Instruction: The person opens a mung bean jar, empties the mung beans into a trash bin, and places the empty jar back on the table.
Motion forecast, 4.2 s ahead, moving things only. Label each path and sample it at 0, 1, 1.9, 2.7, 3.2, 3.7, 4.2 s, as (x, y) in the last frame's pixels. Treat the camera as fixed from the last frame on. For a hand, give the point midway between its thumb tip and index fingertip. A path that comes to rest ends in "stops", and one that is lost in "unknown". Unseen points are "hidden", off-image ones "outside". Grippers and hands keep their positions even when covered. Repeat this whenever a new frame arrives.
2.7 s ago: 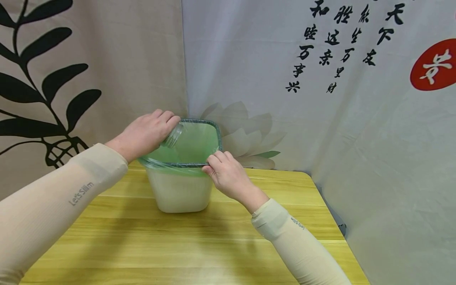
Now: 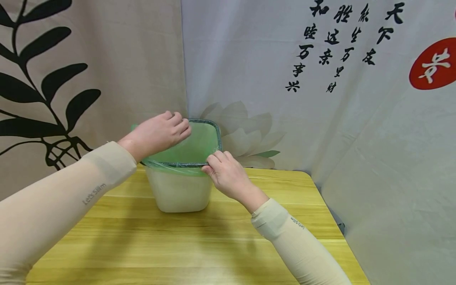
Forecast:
small clear jar: (173, 135) hidden (174, 133) (177, 127) (173, 121) (170, 119) (165, 120)

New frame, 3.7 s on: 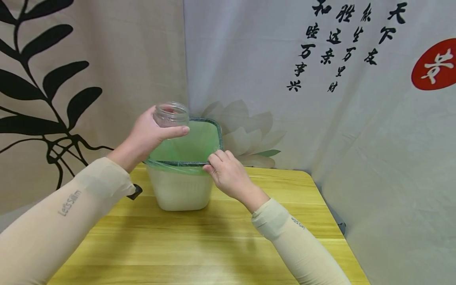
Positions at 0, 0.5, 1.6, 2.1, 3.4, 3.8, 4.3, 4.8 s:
small clear jar: (171, 117) (166, 119) (138, 152) (136, 166) (148, 191) (150, 192) (152, 192) (155, 194)
left hand: (178, 118) (174, 119) (150, 150) (147, 165) (157, 189) (159, 190) (161, 190) (163, 192)
right hand: (204, 168) (205, 168) (204, 168) (204, 168) (201, 162) (200, 159) (211, 158) (223, 163)

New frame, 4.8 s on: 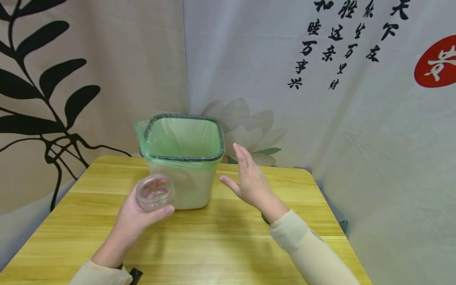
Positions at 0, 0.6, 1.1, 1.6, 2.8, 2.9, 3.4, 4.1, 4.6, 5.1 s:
small clear jar: (155, 194) (158, 198) (166, 201) (167, 204) (192, 211) (195, 211) (204, 211) (218, 211) (226, 210) (229, 211)
left hand: (163, 192) (166, 196) (174, 200) (174, 204) (196, 211) (198, 211) (205, 211) (218, 212) (225, 211) (228, 212)
right hand: (224, 162) (244, 170) (255, 181) (263, 187) (268, 199) (268, 200) (267, 204) unknown

